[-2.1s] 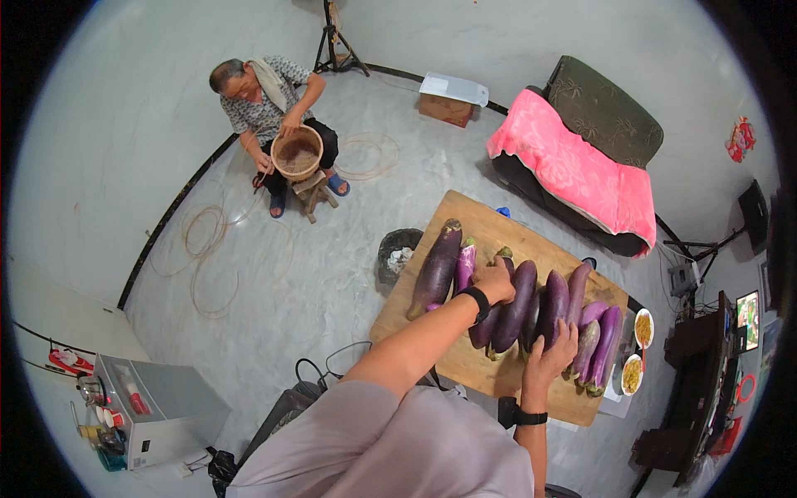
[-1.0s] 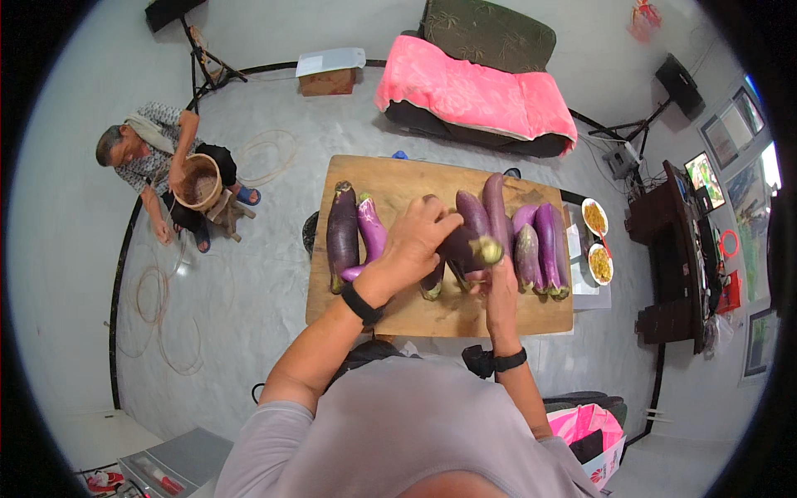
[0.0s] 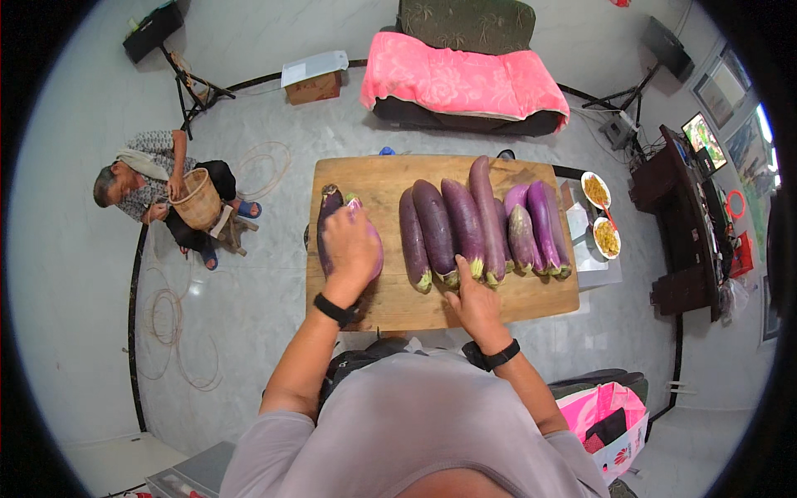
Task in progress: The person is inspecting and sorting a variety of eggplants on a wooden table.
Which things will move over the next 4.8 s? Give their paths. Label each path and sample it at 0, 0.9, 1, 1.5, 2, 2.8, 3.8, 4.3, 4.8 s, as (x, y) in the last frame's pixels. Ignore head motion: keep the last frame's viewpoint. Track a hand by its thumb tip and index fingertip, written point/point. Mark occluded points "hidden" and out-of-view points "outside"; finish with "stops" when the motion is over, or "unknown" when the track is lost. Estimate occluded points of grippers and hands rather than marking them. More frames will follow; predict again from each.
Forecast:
large thick dark eggplant: (327, 224) (330, 235) (331, 236) (324, 234) (338, 241) (337, 247) (380, 221) (384, 223) (382, 217)
thick hooked bright violet eggplant: (374, 245) (374, 245) (374, 245) (364, 243) (372, 236) (366, 218) (357, 228) stops
plump dark purple eggplant: (435, 229) (435, 229) (435, 229) (435, 229) (435, 229) (435, 229) (435, 229) (435, 229) (423, 216)
left hand: (367, 235)/(363, 211) (342, 239)/(326, 234) (343, 238)/(333, 234) (340, 243)/(324, 236) (353, 250)/(339, 240) (355, 255)/(340, 253) (368, 220)/(398, 209) (373, 223)/(394, 202) (397, 250)/(363, 220)
right hand: (447, 290)/(460, 257) (437, 289)/(435, 269) (417, 290)/(412, 269) (372, 277)/(373, 257) (397, 192)/(396, 209) (376, 252)/(387, 224) (394, 286)/(417, 259) (439, 279)/(449, 250) (428, 250)/(435, 212)

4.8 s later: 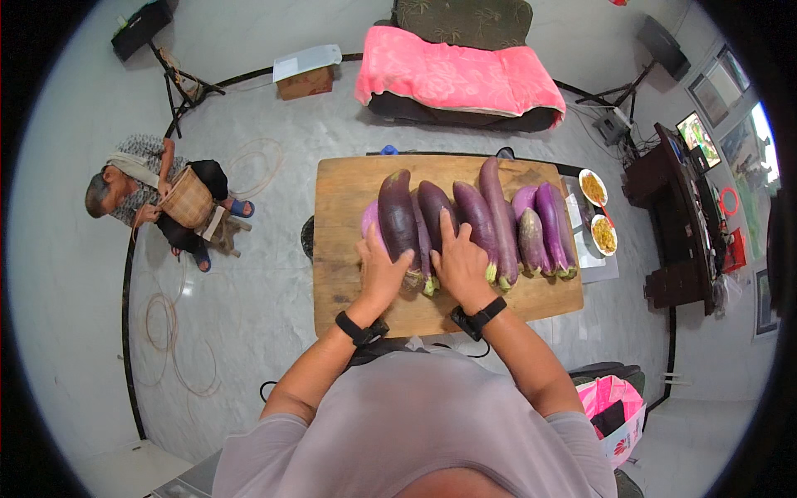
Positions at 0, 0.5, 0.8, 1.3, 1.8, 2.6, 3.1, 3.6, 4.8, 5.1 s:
large thick dark eggplant: (397, 222) (397, 230) (397, 230) (397, 230) (397, 230) (404, 226) (355, 247) (348, 246) (390, 228) (389, 230)
thick hooked bright violet eggplant: (370, 223) (370, 223) (370, 223) (370, 223) (370, 223) (370, 223) (381, 225) (383, 224) (440, 225) (447, 222)
plump dark purple eggplant: (437, 219) (433, 221) (396, 243) (333, 256) (346, 250) (333, 255) stops
left hand: (408, 254)/(372, 223) (384, 253)/(369, 241) (373, 237)/(374, 230) (365, 235)/(358, 230) (363, 239)/(344, 233) (355, 247)/(340, 235) (361, 232)/(362, 232) (358, 232)/(350, 232) (412, 225)/(377, 211) (401, 234)/(363, 196)
right hand: (439, 253)/(447, 214) (435, 244)/(459, 192) (410, 242)/(445, 187) (420, 254)/(424, 223) (426, 270)/(432, 245) (399, 243)/(432, 203) (382, 256)/(394, 222) (389, 261)/(400, 215) (431, 264)/(450, 231) (435, 264)/(456, 227)

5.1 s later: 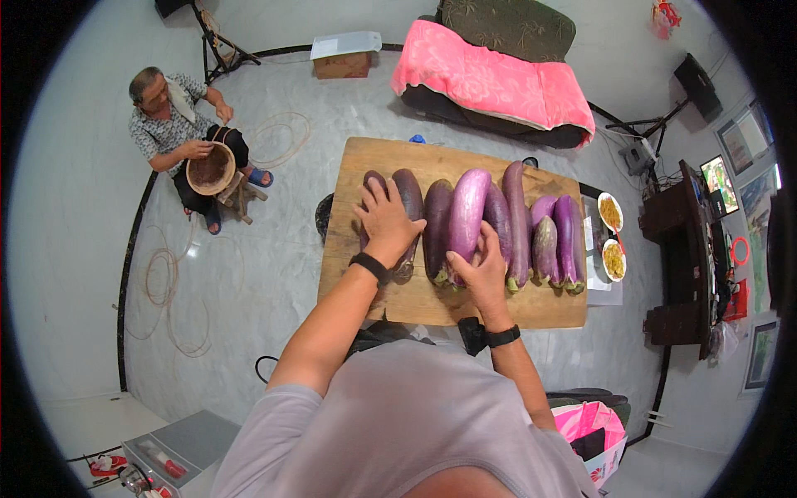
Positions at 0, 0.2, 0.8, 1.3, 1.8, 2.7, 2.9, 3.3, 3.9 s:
thick hooked bright violet eggplant: (467, 214) (464, 200) (389, 200) (381, 213) stops
glossy reddish purple eggplant: (498, 223) (498, 223) (498, 223) (498, 223) (498, 223) (475, 215) (441, 218) (428, 219) (428, 219)
left hand: (419, 222)/(388, 178) (419, 228)/(383, 187) (399, 213)/(380, 202) (386, 214)/(367, 201) (384, 219)/(370, 214) (386, 225)/(364, 206) (391, 229)/(363, 202) (389, 230)/(361, 202) (382, 227)/(359, 200)
right hand: (449, 254)/(475, 222) (448, 247)/(469, 212) (392, 247)/(409, 217) (427, 249)/(456, 218) (431, 234)/(450, 224) (472, 221)/(502, 199) (436, 218)/(468, 201) (450, 231)/(467, 208) (505, 248)/(531, 224)

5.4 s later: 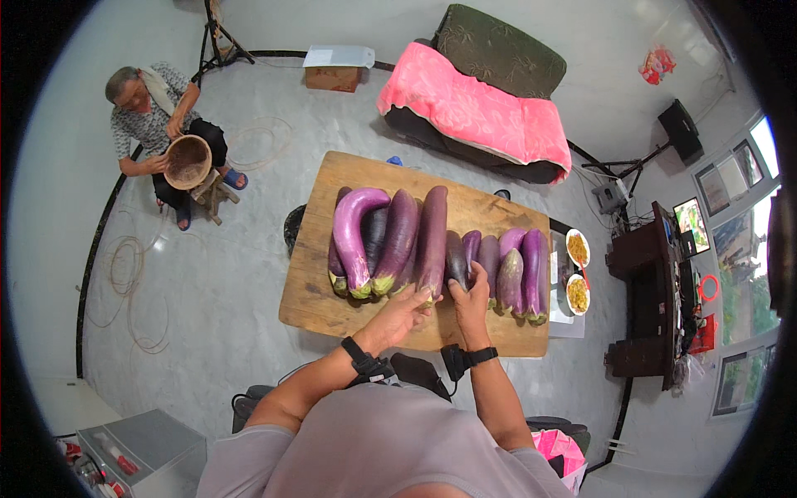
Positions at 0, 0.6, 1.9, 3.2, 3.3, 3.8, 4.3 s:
very long mauve eggplant: (432, 244) (439, 249) (437, 214) stops
stubby brownish black eggplant: (456, 261) (474, 258) (430, 252) stops
small thin purple eggplant: (471, 251) (471, 251) (471, 251) (456, 265) (462, 259) stops
small greenish purple eggplant: (509, 280) (509, 280) (509, 280) (509, 280) (509, 280) (512, 271) (485, 268)
left hand: (426, 290)/(433, 288) (428, 307)/(413, 301) (415, 327)/(412, 323) (358, 233)/(327, 202) stops
right hand: (450, 282)/(471, 264) (482, 275)/(484, 262) (421, 281)/(442, 258) (445, 292)/(465, 273) (465, 289)/(490, 269) (500, 285)/(526, 258) (480, 292)/(470, 280)

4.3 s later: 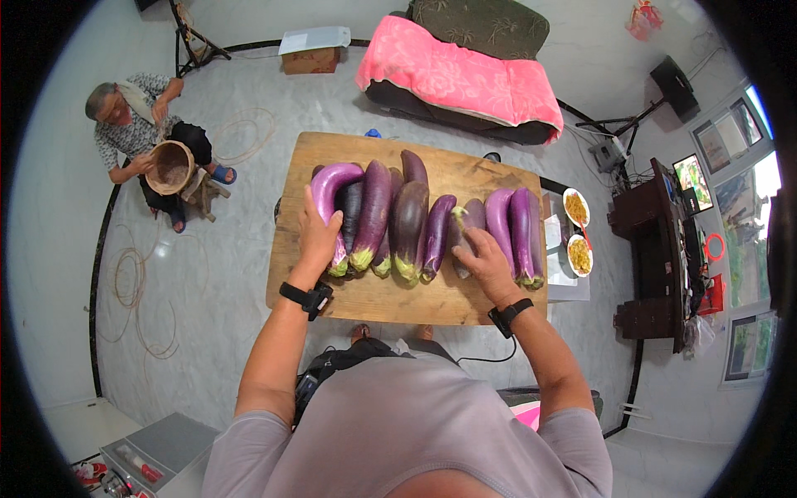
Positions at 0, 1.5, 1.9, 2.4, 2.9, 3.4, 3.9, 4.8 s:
small greenish purple eggplant: (467, 233) (425, 246) (448, 256) (463, 262) (458, 239) (466, 242) stops
short matte mauve eggplant: (474, 222) (474, 222) (473, 231) (504, 251) (509, 250) (464, 234) (434, 229) (433, 238)
slender glossy violet eggplant: (522, 234) (522, 234) (522, 234) (522, 234) (522, 234) (522, 234) (522, 234) (480, 226)
left hand: (338, 214)/(304, 186) (437, 248)/(425, 231) (456, 263)/(424, 236) (470, 267)/(439, 244) (458, 247)/(446, 217) (435, 269)/(423, 234) (428, 264)/(430, 237) (315, 219)/(279, 201)
right hand: (468, 259)/(456, 247) (463, 270)/(478, 245) (461, 254)/(484, 233) (493, 272)/(504, 249) (501, 274)/(510, 247) (455, 255)/(465, 232) (475, 253)/(487, 226) (460, 246)/(483, 229)

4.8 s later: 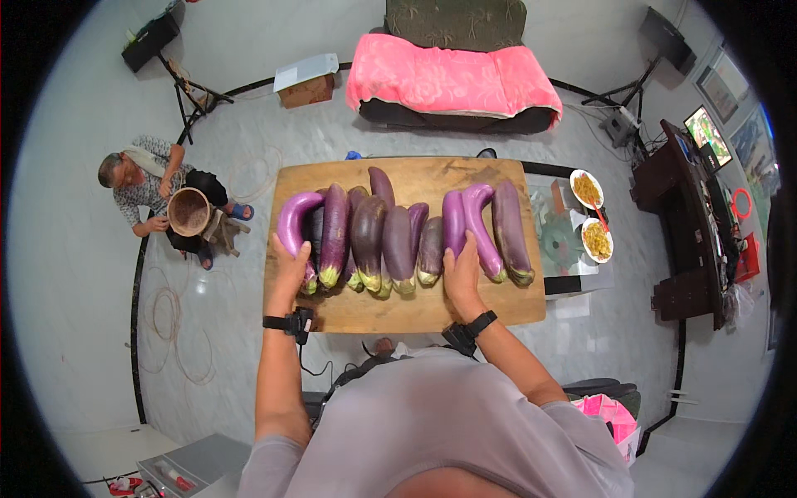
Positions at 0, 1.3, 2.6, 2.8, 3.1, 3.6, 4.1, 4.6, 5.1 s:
slim curved light violet eggplant: (477, 227) (466, 208) (433, 235) stops
long matte greyish purple eggplant: (511, 232) (511, 232) (485, 232) (472, 234) (468, 237) (464, 241) (468, 246) (500, 267) (514, 237)
left hand: (305, 243)/(274, 231) (322, 243)/(290, 233) (319, 244)/(286, 234) (320, 245)/(287, 235) (319, 243)/(285, 233) (319, 245)/(284, 234) (319, 238)/(285, 219) stops
right hand: (445, 251)/(467, 230) (473, 237)/(489, 211) (476, 257)/(504, 238) (472, 255)/(495, 233) (473, 250)/(486, 230) (488, 252)/(484, 221) (479, 234)/(463, 228) (526, 273)/(526, 242) (510, 252)/(531, 256)

